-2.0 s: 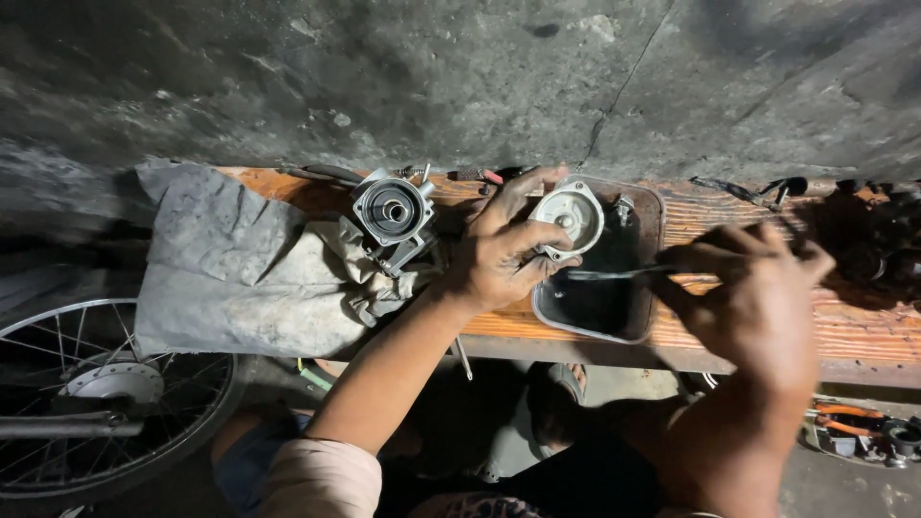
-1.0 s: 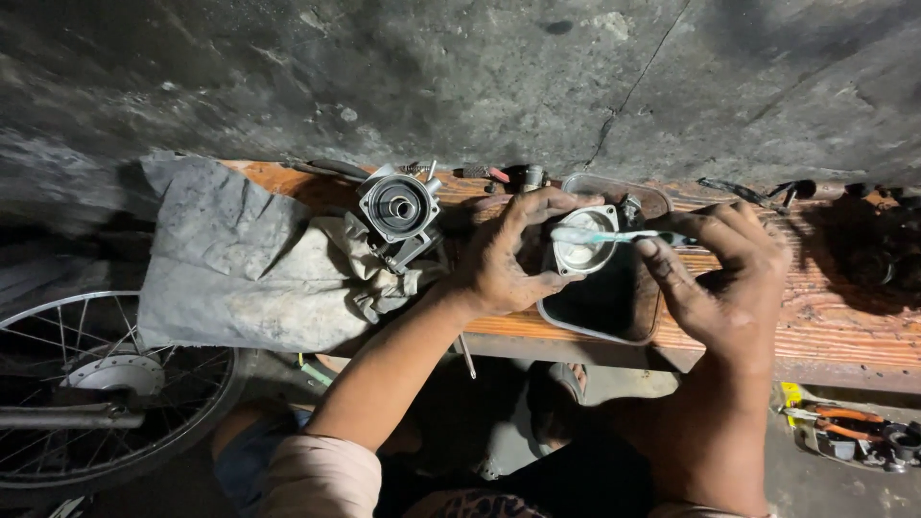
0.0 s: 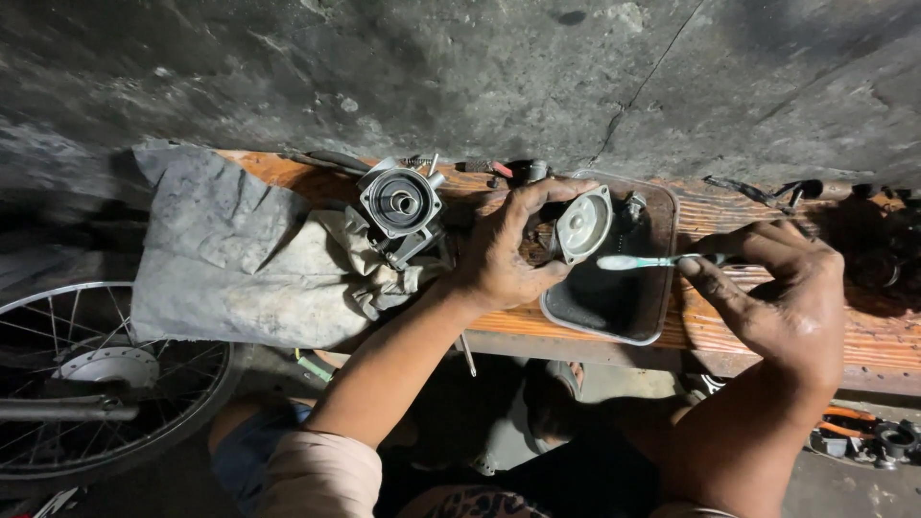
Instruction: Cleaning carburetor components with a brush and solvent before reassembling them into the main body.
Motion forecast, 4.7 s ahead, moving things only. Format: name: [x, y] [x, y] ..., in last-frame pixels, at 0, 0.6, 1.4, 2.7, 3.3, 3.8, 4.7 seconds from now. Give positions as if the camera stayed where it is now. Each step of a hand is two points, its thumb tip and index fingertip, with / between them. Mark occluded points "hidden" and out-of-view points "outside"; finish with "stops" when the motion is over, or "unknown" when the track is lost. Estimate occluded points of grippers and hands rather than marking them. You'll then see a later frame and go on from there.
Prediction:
round metal carburetor cap: [580, 226] [582, 224] [534, 215] [307, 281] [335, 302] [342, 310] [324, 324]
teal and white toothbrush: [673, 260] [664, 247] [650, 236] [692, 218] stops
stained off-white rag: [343, 273] [343, 273] [343, 273] [407, 316] [399, 315] [398, 326] [417, 323]
left hand: [572, 261]/[572, 195] [578, 258]/[573, 189] [541, 252]/[508, 192] [338, 318]/[298, 254] [357, 330]/[319, 262] [361, 348]/[341, 273] [321, 356]/[328, 307]
right hand: [691, 269]/[724, 268] [662, 265]/[665, 237] [614, 270]/[618, 234] [409, 314]/[390, 298] [380, 279]/[359, 273] [347, 286]/[352, 285] [389, 291]/[381, 287]

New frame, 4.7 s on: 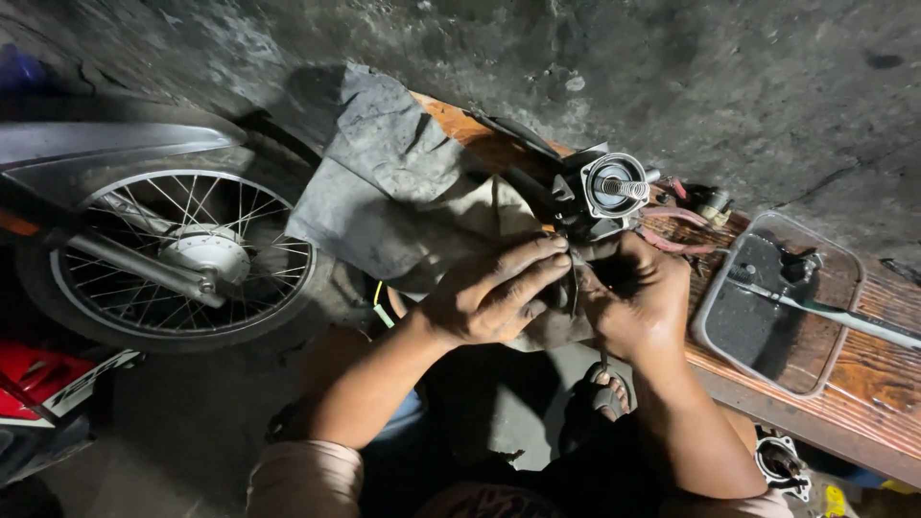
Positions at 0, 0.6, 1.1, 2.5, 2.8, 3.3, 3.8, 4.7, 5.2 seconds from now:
round metal carburetor cap: [558, 281] [550, 250] [546, 232] [517, 244] [524, 239] [537, 227] [533, 223] [558, 207] [521, 225]
stained off-white rag: [535, 309] [539, 313] [537, 310] [509, 317] [510, 315] [514, 318] [520, 332] [527, 316] [527, 319]
left hand: [545, 308]/[567, 267] [560, 284]/[547, 219] [551, 269]/[539, 222] [505, 261]/[474, 243] [514, 254]/[485, 231] [545, 264]/[542, 202] [538, 253]/[525, 197] [573, 243]/[560, 174] [540, 262]/[525, 188]
right hand: [576, 272]/[576, 265] [597, 246]/[626, 233] [565, 252]/[575, 244] [551, 281]/[542, 251] [562, 270]/[556, 242] [567, 300]/[564, 280] [552, 264]/[555, 246] [579, 296]/[588, 273] [609, 294]/[597, 282]

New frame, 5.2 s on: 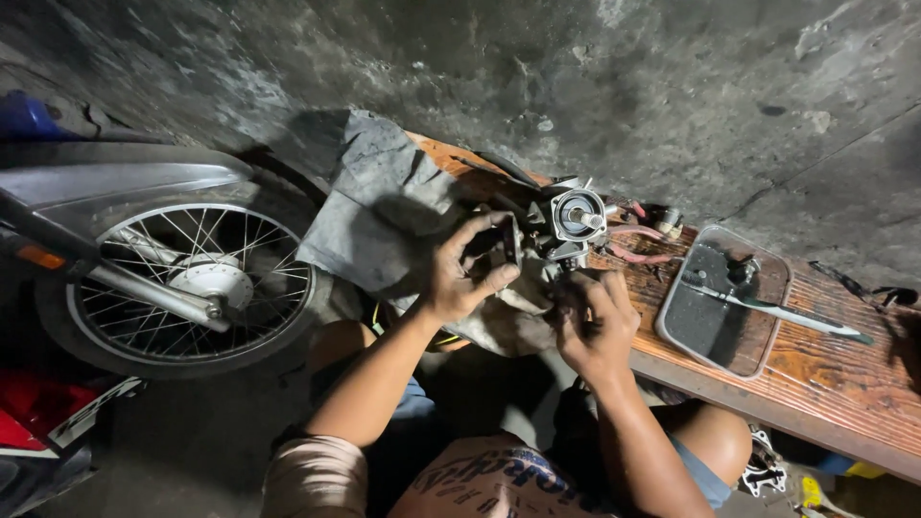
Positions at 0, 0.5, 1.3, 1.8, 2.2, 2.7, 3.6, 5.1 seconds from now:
round metal carburetor cap: [504, 243] [523, 284] [541, 276] [544, 277] [539, 272] [532, 268] [531, 262] [522, 277]
left hand: [519, 270]/[505, 214] [527, 299]/[539, 250] [532, 293]/[541, 257] [506, 296]/[507, 285] [520, 287]/[513, 273] [522, 279]/[515, 265] [513, 262]/[502, 260] [508, 289]/[507, 270]
right hand: [573, 293]/[564, 284] [565, 281]/[566, 280] [566, 291]/[579, 291] [566, 296]/[584, 289] [553, 299]/[570, 284] [546, 300]/[562, 283] [544, 292]/[558, 281] [533, 291]/[532, 267]

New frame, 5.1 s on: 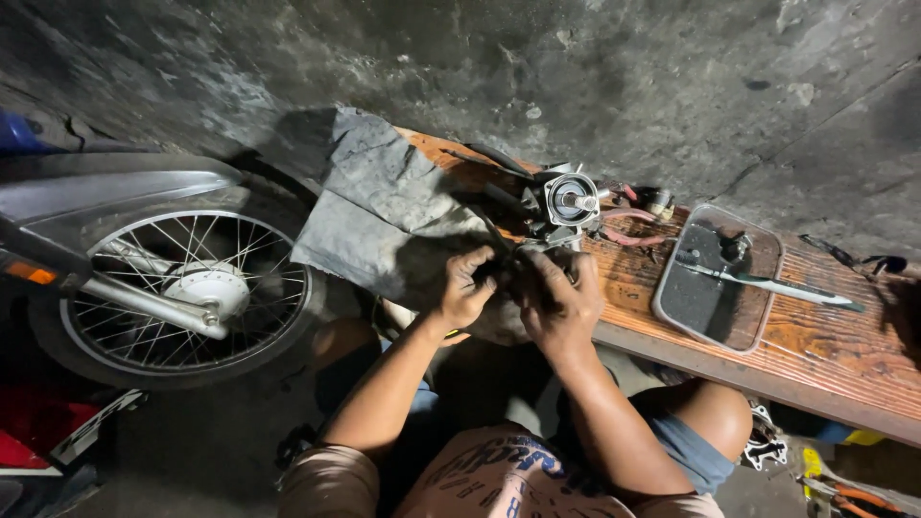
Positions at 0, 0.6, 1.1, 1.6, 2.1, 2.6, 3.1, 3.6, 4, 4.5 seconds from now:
stained off-white rag: [498, 302] [506, 305] [501, 301] [514, 304] [519, 304] [516, 304] stops
left hand: [504, 278]/[502, 259] [513, 275]/[504, 272] [494, 287]/[502, 273] [517, 285]/[514, 276] [517, 279]/[505, 280] [520, 278]/[507, 278] [516, 280]/[505, 276] [491, 281]/[498, 269] [509, 278]/[501, 277] [511, 277]/[504, 279]
right hand: [529, 278]/[526, 254] [553, 264]/[554, 263] [523, 297]/[527, 256] [554, 265]/[554, 249] [557, 271]/[560, 266] [544, 301]/[543, 290] [548, 264]/[550, 254] [524, 303]/[514, 281] [541, 294]/[540, 286] [554, 268]/[554, 260]

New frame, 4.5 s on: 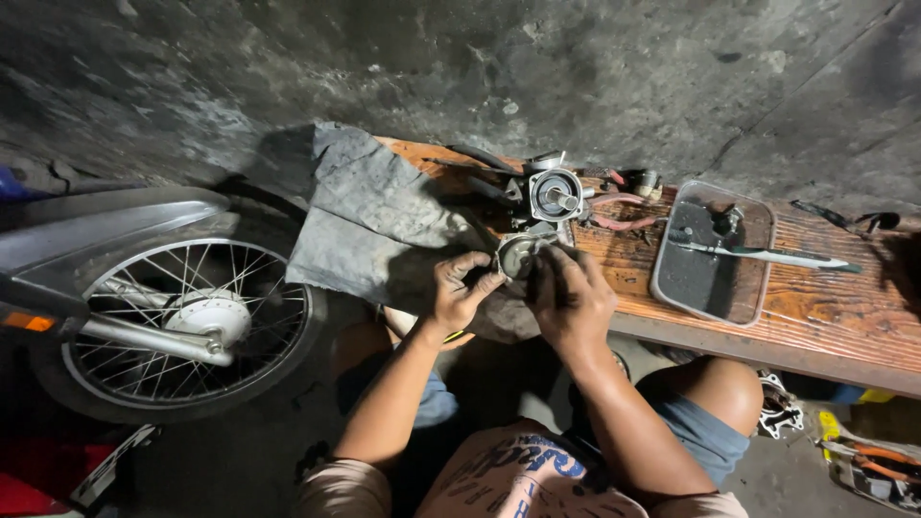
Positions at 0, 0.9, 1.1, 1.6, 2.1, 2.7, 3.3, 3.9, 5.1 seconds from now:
round metal carburetor cap: [518, 258] [511, 249] [509, 252] [522, 264] [522, 271] [521, 280] [530, 286] [539, 290] [597, 169]
metal carburetor body: [550, 199] [550, 199] [550, 199] [550, 199] [550, 199] [550, 199] [563, 227] [571, 206] [545, 201]
left hand: [502, 274]/[495, 276] [489, 269]/[484, 274] [489, 269]/[485, 272] [497, 271]/[494, 275] [499, 281]/[492, 284] [461, 236]/[457, 200] [485, 230]/[573, 217] [515, 233]/[548, 168] [541, 237]/[528, 185]
right hand: [541, 261]/[540, 253] [561, 277]/[575, 271] [524, 289]/[554, 247] [521, 292]/[538, 239] [514, 296]/[535, 245] [510, 306]/[534, 251] [519, 309]/[541, 252] [533, 310]/[555, 260] [586, 200]/[602, 145]

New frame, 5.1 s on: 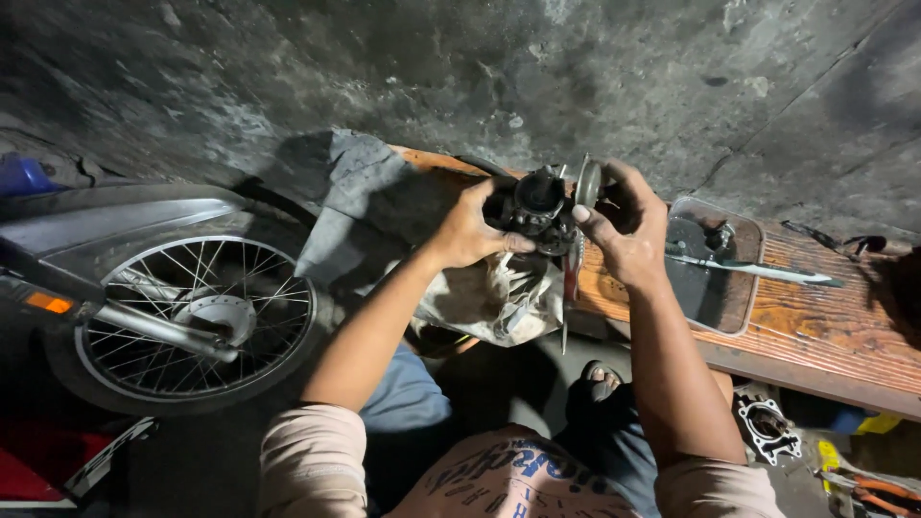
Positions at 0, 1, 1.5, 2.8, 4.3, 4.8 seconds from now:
round metal carburetor cap: [590, 187] [553, 182] [552, 165] [579, 149] [549, 185] [546, 186]
metal carburetor body: [535, 210] [513, 216] [513, 208] [528, 189] [530, 201] [527, 204]
left hand: [536, 250]/[525, 200] [523, 238]/[511, 177] [524, 241]/[494, 188] [537, 216]/[518, 161] [543, 232]/[542, 171] [541, 228]/[540, 168]
right hand: [579, 216]/[595, 165] [532, 209]/[563, 147] [529, 195]/[562, 132] [561, 164]/[591, 142] [588, 173]/[569, 148] [560, 198]/[559, 160]

